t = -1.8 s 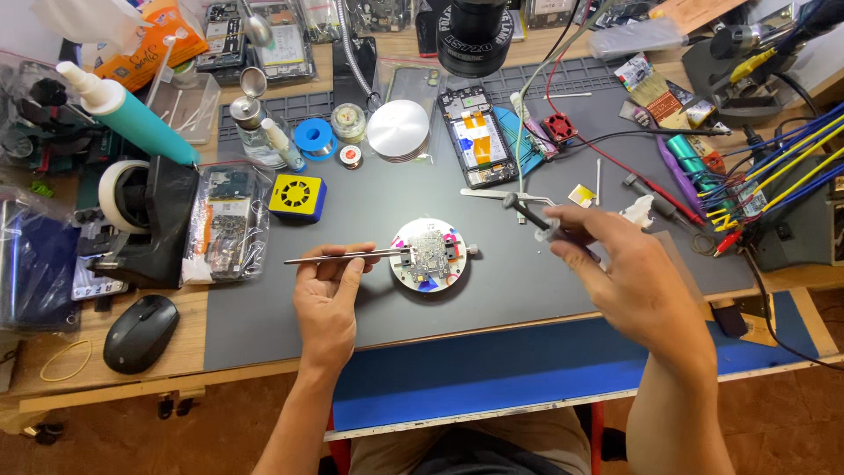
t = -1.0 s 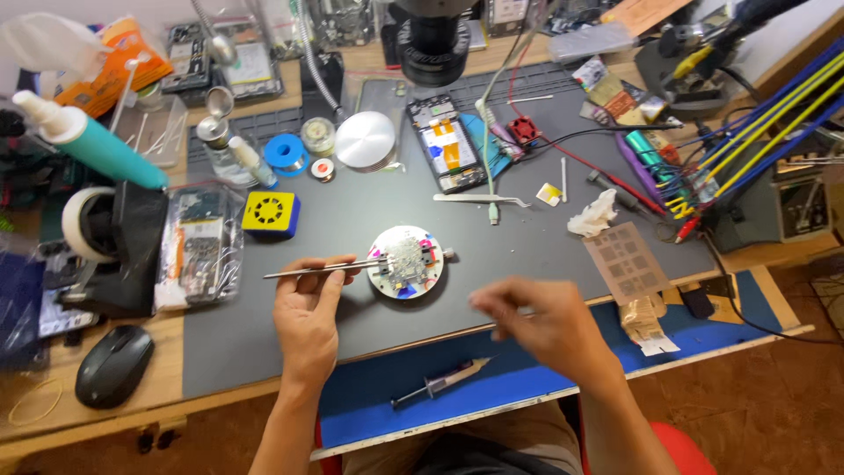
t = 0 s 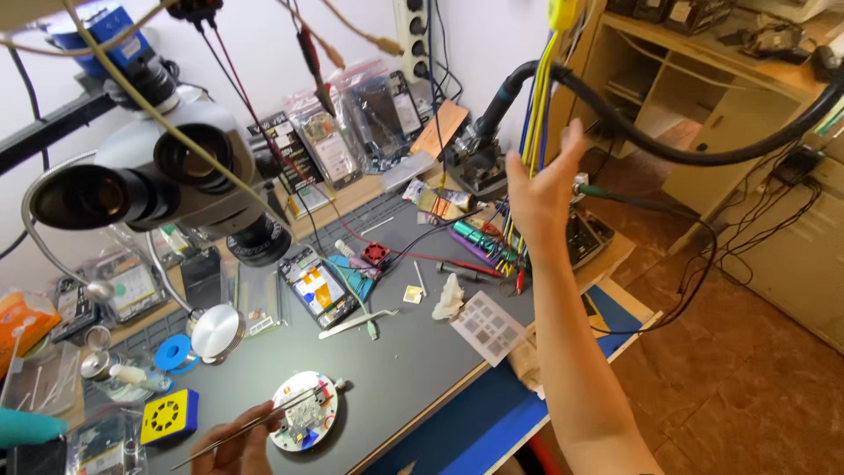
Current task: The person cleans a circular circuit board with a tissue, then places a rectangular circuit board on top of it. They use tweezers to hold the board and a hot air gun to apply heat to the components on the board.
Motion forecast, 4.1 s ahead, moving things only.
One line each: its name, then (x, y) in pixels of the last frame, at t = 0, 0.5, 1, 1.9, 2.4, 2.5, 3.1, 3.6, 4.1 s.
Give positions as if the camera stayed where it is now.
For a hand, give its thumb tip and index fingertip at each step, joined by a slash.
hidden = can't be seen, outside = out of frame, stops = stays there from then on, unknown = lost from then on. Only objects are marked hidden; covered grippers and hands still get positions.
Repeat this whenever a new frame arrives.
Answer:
straight metal tweezers: (247, 427) (405, 314) (424, 278) (459, 211) (392, 233) (385, 239) (402, 174) (445, 41) (439, 149)
blue and yellow power cable bundle: (538, 119) (727, 48) outside outside stops
left hand: (261, 420)/(235, 426) (405, 320)/(392, 313) (430, 284)/(419, 273) (477, 217)/(465, 207) (407, 236)/(388, 230) (398, 245)/(380, 236) (429, 175)/(417, 160) (472, 67)/(470, 27) (454, 159)/(454, 140)
right hand: (517, 152)/(575, 122) (619, 139)/(610, 130) outside outside outside outside outside (501, 7)/outside (471, 124)/(462, 116)

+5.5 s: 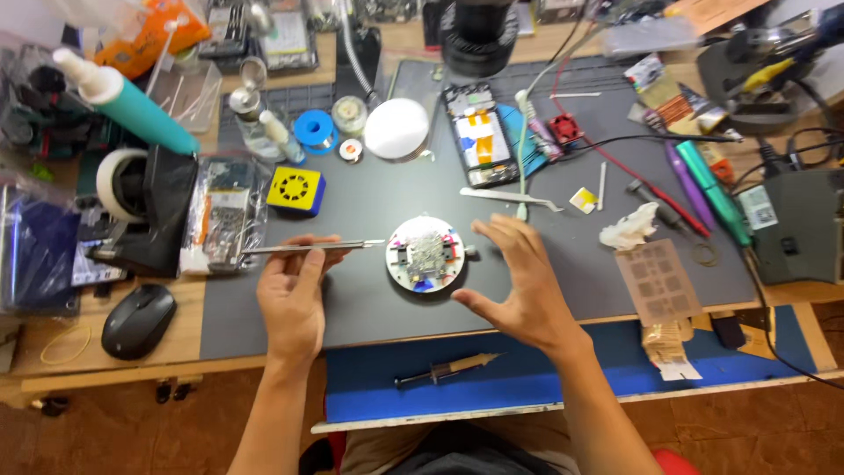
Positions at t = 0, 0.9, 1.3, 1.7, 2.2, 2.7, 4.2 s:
straight metal tweezers: (313, 247) (343, 256) (346, 257) (345, 256) (345, 256) (346, 256) (337, 257)
left hand: (318, 253)/(311, 240) (362, 261)/(361, 252) (363, 262)/(362, 253) (362, 263)/(362, 253) (363, 263)/(362, 253) (363, 262)/(362, 254) (352, 262)/(349, 252)
right hand: (456, 296)/(478, 225) (419, 305)/(440, 216) (417, 305)/(438, 216) (417, 304)/(438, 217) (417, 304)/(438, 218) (417, 304)/(437, 220) (422, 308)/(431, 218)

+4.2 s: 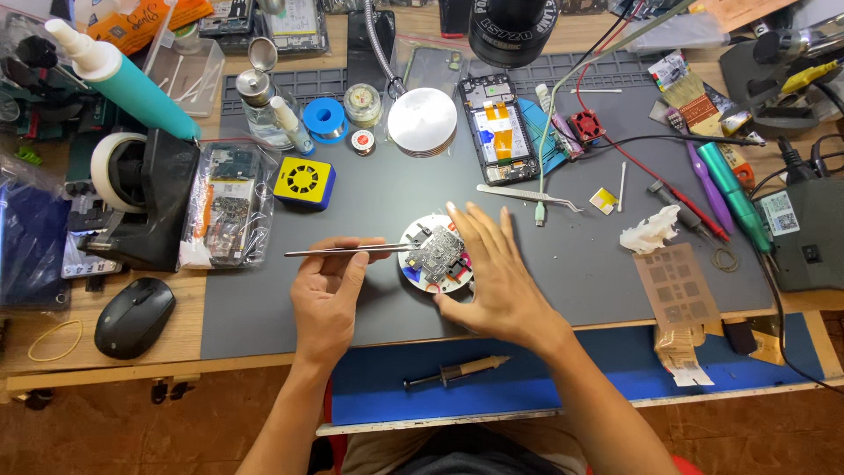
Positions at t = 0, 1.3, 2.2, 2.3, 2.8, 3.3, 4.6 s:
right hand: (435, 303)/(448, 210) (441, 303)/(454, 212) (455, 303)/(450, 214) stops

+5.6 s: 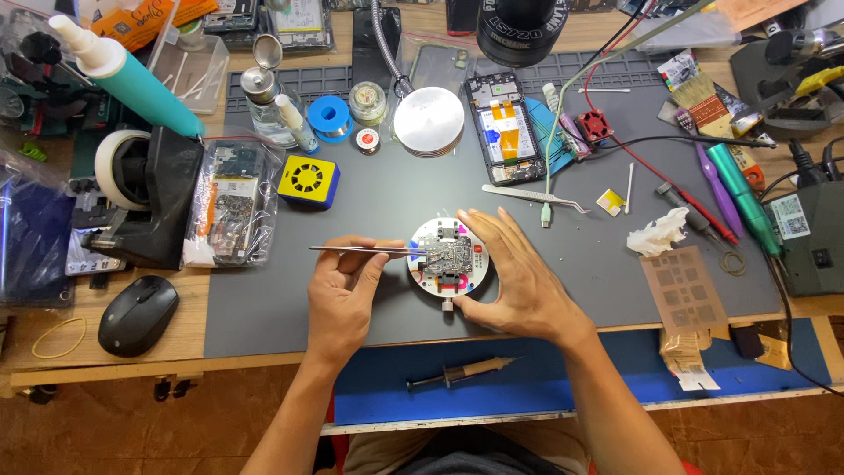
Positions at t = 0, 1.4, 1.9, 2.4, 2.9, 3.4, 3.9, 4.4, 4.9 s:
black and teal hot air gun: hidden hidden (708, 246) (599, 197) (601, 189) (601, 217) (589, 198) (587, 200) (573, 209)

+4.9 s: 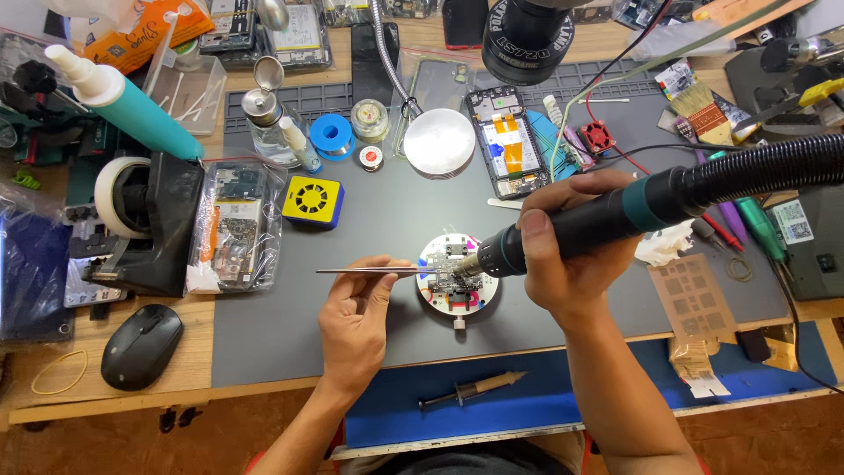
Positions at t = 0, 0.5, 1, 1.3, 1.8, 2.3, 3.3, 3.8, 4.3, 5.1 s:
black and teal hot air gun: (591, 224) (586, 223) (604, 226) (608, 216) (615, 230) (610, 233) (615, 232) stops
right hand: (533, 213)/(578, 189) (531, 215)/(577, 184) (549, 216)/(595, 188) (556, 207)/(602, 179) (568, 214)/(616, 196) (564, 218)/(613, 198) (571, 219)/(619, 197) stops

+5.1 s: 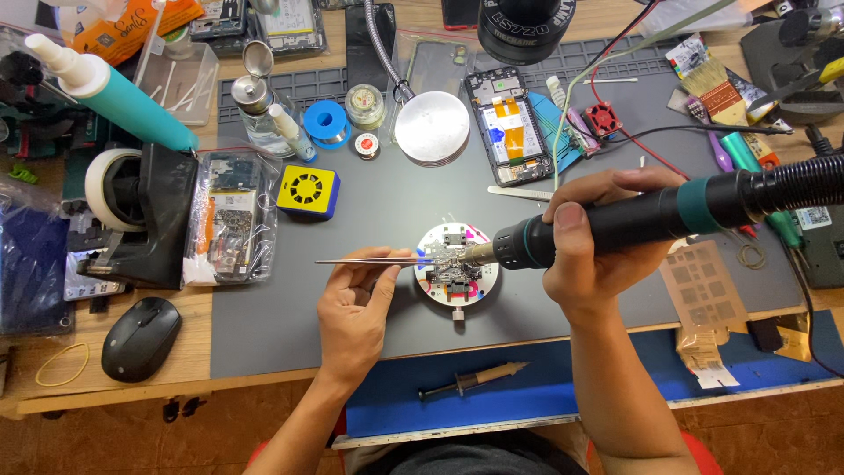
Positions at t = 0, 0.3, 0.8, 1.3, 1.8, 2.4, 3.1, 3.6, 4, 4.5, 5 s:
black and teal hot air gun: (620, 222) (619, 222) (618, 222) (608, 225) (602, 227) (611, 222) (603, 226) (611, 223) (612, 222) (618, 220) (604, 224)
right hand: (572, 206)/(622, 186) (571, 206)/(624, 186) (569, 208)/(621, 185) (556, 211)/(611, 188) (551, 211)/(607, 188) (557, 206)/(611, 180) (549, 209)/(603, 183) (556, 208)/(610, 181) (559, 205)/(610, 180) (563, 203)/(617, 178) (553, 207)/(606, 181)

